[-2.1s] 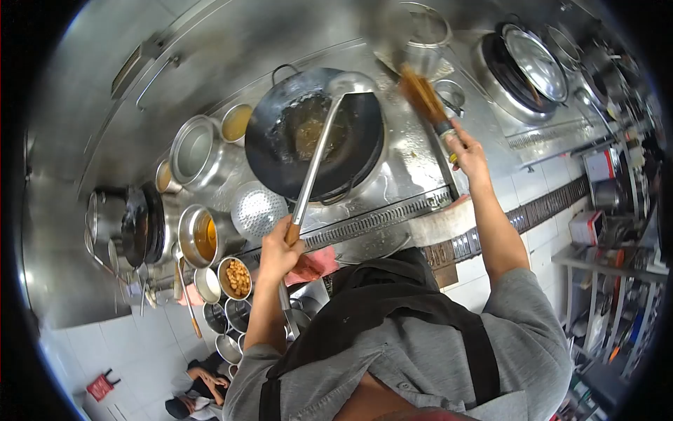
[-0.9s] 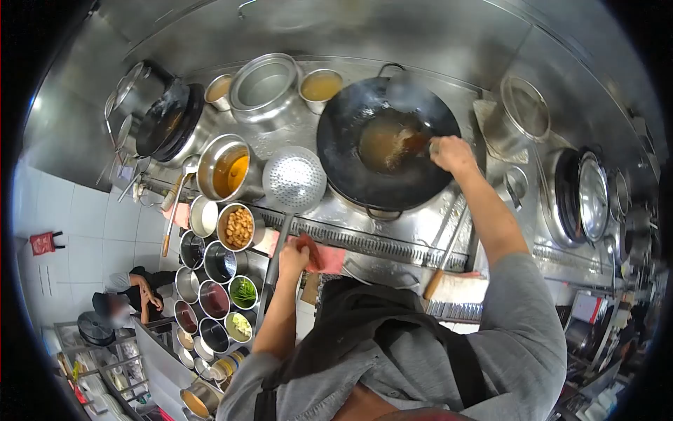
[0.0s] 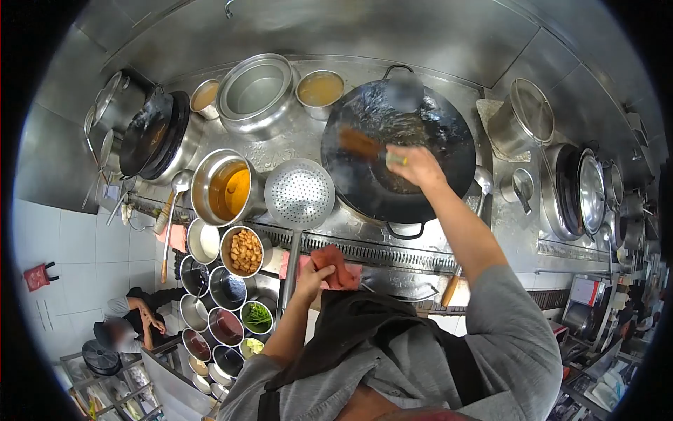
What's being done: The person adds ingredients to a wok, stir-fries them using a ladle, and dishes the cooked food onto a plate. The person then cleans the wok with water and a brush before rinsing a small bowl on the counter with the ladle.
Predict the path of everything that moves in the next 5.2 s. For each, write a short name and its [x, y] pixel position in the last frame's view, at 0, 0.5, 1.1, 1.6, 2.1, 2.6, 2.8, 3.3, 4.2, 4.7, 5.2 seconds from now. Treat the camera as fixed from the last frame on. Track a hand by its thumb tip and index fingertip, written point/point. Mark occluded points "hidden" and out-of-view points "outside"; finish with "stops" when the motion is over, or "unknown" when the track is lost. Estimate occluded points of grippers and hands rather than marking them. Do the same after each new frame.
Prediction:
black wok: [399, 151] [399, 151] [393, 163] [367, 158] [388, 160] [381, 170] [377, 169] [395, 149] stops
steel ladle with wooden handle: [476, 219] [476, 219] [476, 219] [476, 219] [476, 219] [476, 219] [476, 219] [467, 233] [309, 82] [292, 102] [401, 159]
bamboo wok brush: [370, 148] [489, 146] [468, 221] [419, 253] [411, 243] [472, 207] [502, 229] [475, 261] stops
red cloth: [330, 265] [370, 248] [375, 240] [314, 232] [330, 258] [326, 252] [328, 244] [379, 222] [321, 261] [324, 261] [318, 260]
left hand: [331, 266]/[325, 255] [369, 229]/[369, 231] [381, 240]/[376, 225] [323, 234]/[322, 220] [343, 269]/[337, 254] [339, 260]/[338, 249] [341, 248]/[339, 235] [385, 223]/[380, 211] [323, 269]/[308, 262] [324, 270]/[310, 261] [320, 270]/[302, 259]
right hand: [395, 168]/[393, 151] [511, 174]/[514, 161] [493, 253]/[496, 235] [447, 282]/[446, 263] [439, 269]/[437, 248] [484, 243]/[488, 227] [503, 257]/[510, 246] [450, 284]/[458, 280] [338, 127]/[332, 107] [296, 122]/[295, 121] [441, 218]/[432, 197]

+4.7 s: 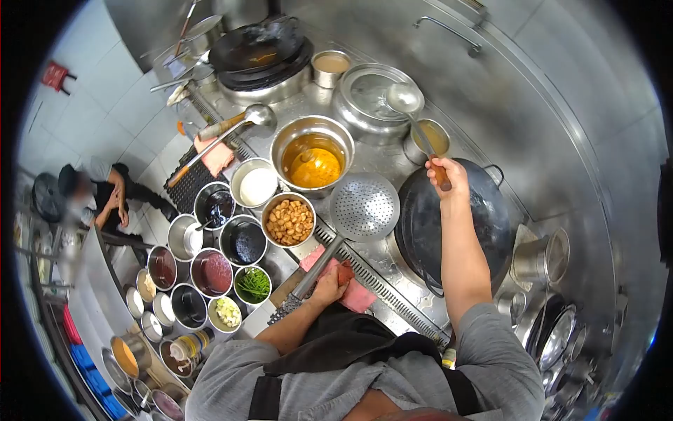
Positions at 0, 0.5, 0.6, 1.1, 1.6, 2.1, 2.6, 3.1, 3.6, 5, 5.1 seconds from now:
steel ladle with wooden handle: [422, 137] [490, 244] [490, 253] [492, 279] [455, 261] [415, 155] [391, 114] [476, 108] [452, 143] [378, 192] [378, 195]
bamboo wok brush: [450, 354] [450, 354] [450, 354] [450, 354] [450, 354] [450, 354] [450, 354] [450, 354] [450, 354] [437, 323] [422, 315]
left hand: [349, 282]/[342, 268] [345, 280]/[335, 262] [345, 280]/[334, 258] [366, 281]/[364, 261] [433, 298]/[436, 295] [380, 210]/[374, 194] [383, 114]/[381, 112] [474, 116]/[472, 115] [451, 184]/[446, 172] [351, 253]/[347, 225] [351, 257]/[352, 227]
right hand: [436, 161]/[432, 158] [499, 295]/[493, 278] [496, 301]/[491, 285] [472, 330]/[486, 313] [456, 317]/[454, 308] [436, 334]/[439, 327] [424, 389]/[423, 387] [394, 377]/[394, 376] [387, 351]/[393, 344] [439, 342]/[448, 336] [427, 340]/[435, 328]

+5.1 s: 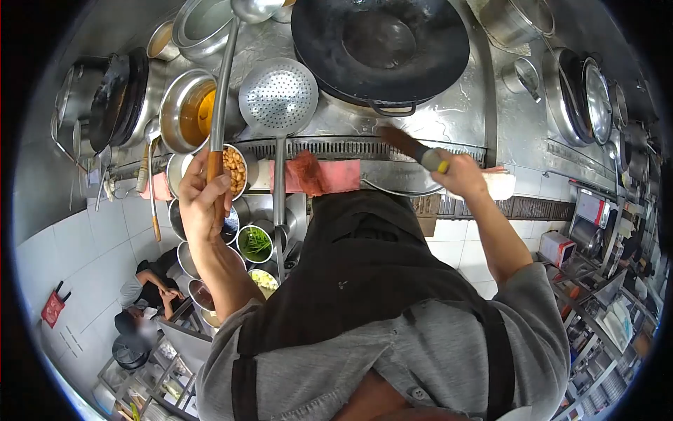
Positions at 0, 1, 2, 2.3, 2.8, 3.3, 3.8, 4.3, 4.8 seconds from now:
steel ladle with wooden handle: [222, 95] [468, 140] [461, 172] [465, 154] [487, 141] [574, 167] [576, 139] [573, 134] [526, 126]
bamboo wok brush: [412, 148] [498, 167] [547, 162] [521, 167] [510, 176] [486, 163] [501, 154] [506, 154] [529, 143]
left hand: [225, 176]/[216, 147] [415, 211]/[417, 171] [437, 231]/[426, 200] [413, 162]/[423, 142] [477, 147]/[479, 131] [560, 171]/[564, 157] [566, 152]/[566, 134] [566, 146]/[565, 128] [559, 125]/[556, 107]
right hand: [436, 173]/[438, 153] [510, 185]/[506, 169] [539, 192]/[545, 172] [508, 195]/[504, 182] [513, 192]/[514, 172] [490, 168]/[491, 164] [492, 165]/[488, 158] [492, 162]/[486, 155] [518, 156]/[517, 145]

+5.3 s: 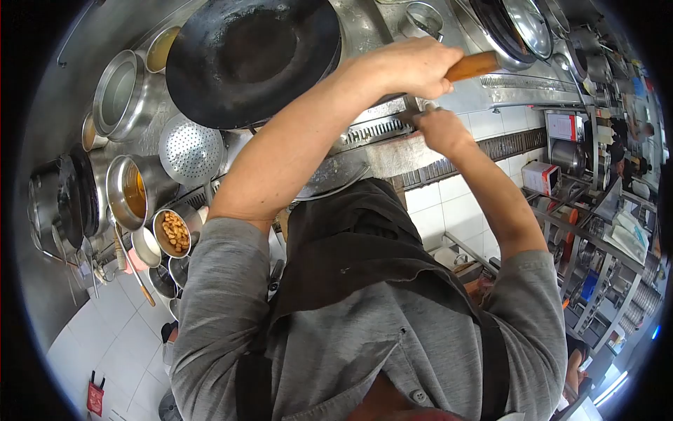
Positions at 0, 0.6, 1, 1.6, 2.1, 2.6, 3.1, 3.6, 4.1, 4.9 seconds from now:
steel ladle with wooden handle: [400, 95] [462, 61] [375, 88] [375, 92] [365, 98] [584, 201] [578, 243] [573, 272] [547, 350] [392, 384]
bamboo wok brush: [410, 118] [367, 135] [370, 134] [352, 140] [500, 144] [550, 225] hidden hidden hidden hidden
left hand: [451, 89]/[445, 69] [451, 81]/[448, 60] [436, 69]/[430, 47] [437, 71]/[431, 46] [313, 47]/[318, 34] [651, 177]/[651, 146] [586, 235]/[592, 234] [581, 265]/[586, 268] [560, 338]/[566, 344] [474, 330]/[472, 335]
right hand: [425, 128]/[422, 123] [380, 143]/[375, 138] [384, 140]/[381, 137] [373, 144]/[363, 135] [433, 137]/[431, 143] [472, 233]/[466, 238] [497, 276]/[491, 277] [525, 269]/[515, 268] [544, 343]/[547, 331] [394, 367]/[387, 374]

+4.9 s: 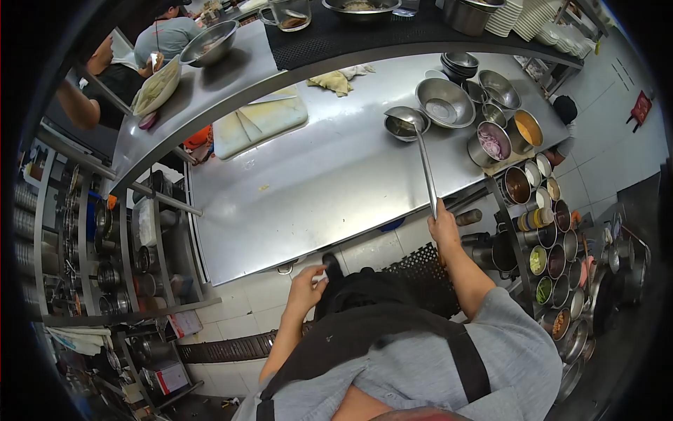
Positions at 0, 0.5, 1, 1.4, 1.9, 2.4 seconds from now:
steel ladle with wooden handle: [427, 174] [422, 171] [411, 163] [377, 160] [380, 151] [389, 151]
small steel bowl: [404, 126] [391, 124] [391, 136] [349, 130] stops
left hand: [325, 279]/[323, 266] [350, 188]/[347, 180] [373, 128]/[370, 130] [333, 114]/[334, 102] [337, 118]/[339, 108] [334, 121]/[336, 113]
right hand: [433, 216]/[438, 201] [425, 218]/[428, 200] [408, 212]/[410, 199] [383, 206]/[382, 191] [386, 200]/[387, 184] [392, 200]/[393, 184]

